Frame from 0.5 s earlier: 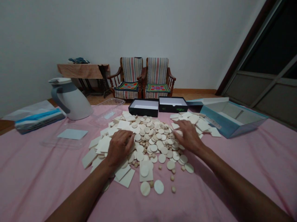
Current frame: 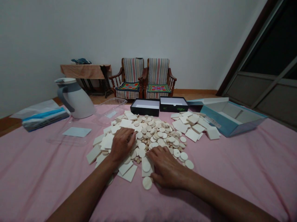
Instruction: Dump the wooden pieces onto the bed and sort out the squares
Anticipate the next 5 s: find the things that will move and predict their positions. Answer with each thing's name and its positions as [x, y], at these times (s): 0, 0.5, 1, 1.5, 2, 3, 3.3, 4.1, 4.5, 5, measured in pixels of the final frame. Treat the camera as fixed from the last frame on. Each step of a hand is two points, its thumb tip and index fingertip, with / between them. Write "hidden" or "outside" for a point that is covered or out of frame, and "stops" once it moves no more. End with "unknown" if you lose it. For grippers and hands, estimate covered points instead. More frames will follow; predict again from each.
square wooden tile: [147, 167] [146, 167] [150, 158] [155, 152] [196, 124] hidden hidden hidden hidden hidden
heap of mixed wooden pieces: [144, 140] [144, 140] [144, 140] [144, 140] [144, 140] [146, 142] [146, 144] [145, 142] [143, 146] [144, 147]
left hand: [135, 134]/[135, 134] [135, 134]/[136, 134] [136, 134]/[136, 134] [136, 134]/[136, 134] [137, 136]/[137, 136] [151, 118]/[153, 117] [153, 120]/[153, 118] [143, 115]/[146, 118] [135, 113]/[131, 112] [137, 116]/[129, 115]
right hand: [154, 175]/[148, 162] [153, 171]/[148, 161] [155, 161]/[156, 152] [157, 143]/[161, 145] [192, 122]/[192, 124] [155, 114]/[155, 120] [151, 115]/[152, 121] [153, 132]/[148, 126] [155, 126]/[153, 125] [156, 128]/[152, 127]

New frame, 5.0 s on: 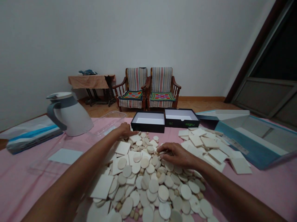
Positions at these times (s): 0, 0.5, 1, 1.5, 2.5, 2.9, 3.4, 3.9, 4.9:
left hand: [139, 133]/[130, 130] [132, 134]/[131, 132] [142, 146]/[145, 136] [172, 141]/[170, 129] [161, 127]/[161, 126] [183, 147]/[181, 146] [182, 159]/[183, 155] [158, 130]/[158, 125] [148, 125]/[149, 125]
right hand: [162, 157]/[158, 155] [166, 157]/[162, 155] [184, 167]/[180, 167] [196, 167]/[192, 167] [198, 164]/[193, 164] [200, 167]/[189, 153] [214, 155]/[207, 145] [183, 133]/[179, 126] [176, 129]/[172, 129]

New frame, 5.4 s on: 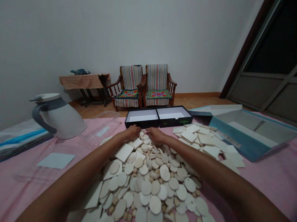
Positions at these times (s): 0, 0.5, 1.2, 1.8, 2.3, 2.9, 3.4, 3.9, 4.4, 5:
heap of mixed wooden pieces: [144, 178] [145, 179] [143, 182] [144, 182] [145, 180] [146, 182] [145, 182] [144, 182] [143, 182] [140, 187]
small bunch of wooden squares: hidden hidden hidden hidden hidden hidden hidden [133, 152] [132, 153] [132, 144]
left hand: [141, 135]/[141, 131] [144, 136]/[144, 133] [140, 146]/[143, 148] [134, 145]/[139, 144] [142, 137]/[142, 135] [148, 145]/[150, 147] [145, 142]/[150, 144] [123, 138]/[126, 137] [125, 143]/[128, 142] [120, 144]/[122, 144]
right hand: [150, 136]/[145, 133] [145, 138]/[142, 140] [155, 152]/[144, 148] [171, 142]/[166, 141] [164, 136]/[162, 137] [165, 140]/[161, 140] [160, 135]/[156, 135] [157, 139]/[152, 139] [141, 157]/[137, 149] [134, 148]/[130, 145]

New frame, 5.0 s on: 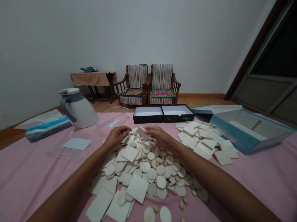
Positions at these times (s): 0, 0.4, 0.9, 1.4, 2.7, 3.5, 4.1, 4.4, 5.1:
small bunch of wooden squares: [141, 132] [183, 125] [192, 128] hidden hidden hidden hidden hidden hidden
left hand: [131, 131]/[132, 133] [130, 136]/[131, 134] [130, 138]/[132, 135] [131, 138]/[133, 136] [129, 140]/[135, 132] [159, 159]/[161, 149] [139, 145]/[141, 138] [159, 138]/[159, 129] [158, 139]/[159, 134]
right hand: [144, 133]/[140, 132] [182, 126]/[183, 121] [161, 139]/[164, 139] [177, 129]/[175, 130] [194, 138]/[194, 135] [161, 143]/[160, 142] [144, 137]/[142, 133] [172, 138]/[166, 126] [167, 140]/[162, 135]

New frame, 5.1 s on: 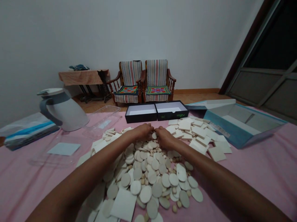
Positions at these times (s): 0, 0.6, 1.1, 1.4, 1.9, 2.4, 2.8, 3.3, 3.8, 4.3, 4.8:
heap of mixed wooden pieces: [139, 169] [136, 170] [134, 171] [130, 168] [128, 168] [130, 174] [136, 171] [145, 169] [135, 173] [137, 171] [141, 162]
handful of wooden squares and discs: hidden hidden hidden [105, 144] [107, 141] [112, 139] [128, 131] [151, 130] hidden hidden hidden
left hand: [151, 139]/[153, 134] [99, 135]/[102, 135] [101, 152]/[96, 147] [105, 151]/[103, 147] [109, 143]/[106, 142] [115, 142]/[110, 136] [130, 137]/[126, 130] [150, 135]/[144, 122] [92, 187]/[102, 153] outside/[100, 181] [100, 198]/[109, 170]
right hand: [161, 140]/[156, 134] [157, 144]/[151, 139] [115, 143]/[120, 133] [103, 137]/[113, 133] [107, 137]/[112, 134] [113, 137]/[115, 136] [126, 129]/[128, 130] [156, 128]/[155, 128] [132, 184]/[125, 166] outside/[99, 204] outside/[105, 189]

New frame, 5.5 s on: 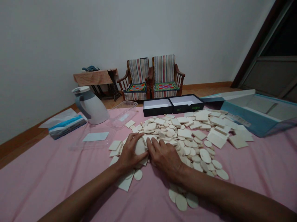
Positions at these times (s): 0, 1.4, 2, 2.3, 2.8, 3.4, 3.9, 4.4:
handful of wooden tiles: [116, 150] [124, 151] [124, 142] [125, 130] [150, 127] hidden hidden hidden
left hand: [145, 150]/[145, 134] [122, 165]/[121, 141] [126, 148]/[127, 137] [128, 136]/[129, 128] [138, 141]/[137, 132] [138, 173]/[136, 150] [144, 144]/[146, 137] outside/[174, 163]
right hand: [154, 150]/[148, 139] [138, 158]/[125, 138] [128, 141]/[129, 139] [130, 132]/[130, 130] [164, 122]/[160, 120] [156, 160]/[150, 151] [168, 134]/[164, 125] outside/[175, 169]

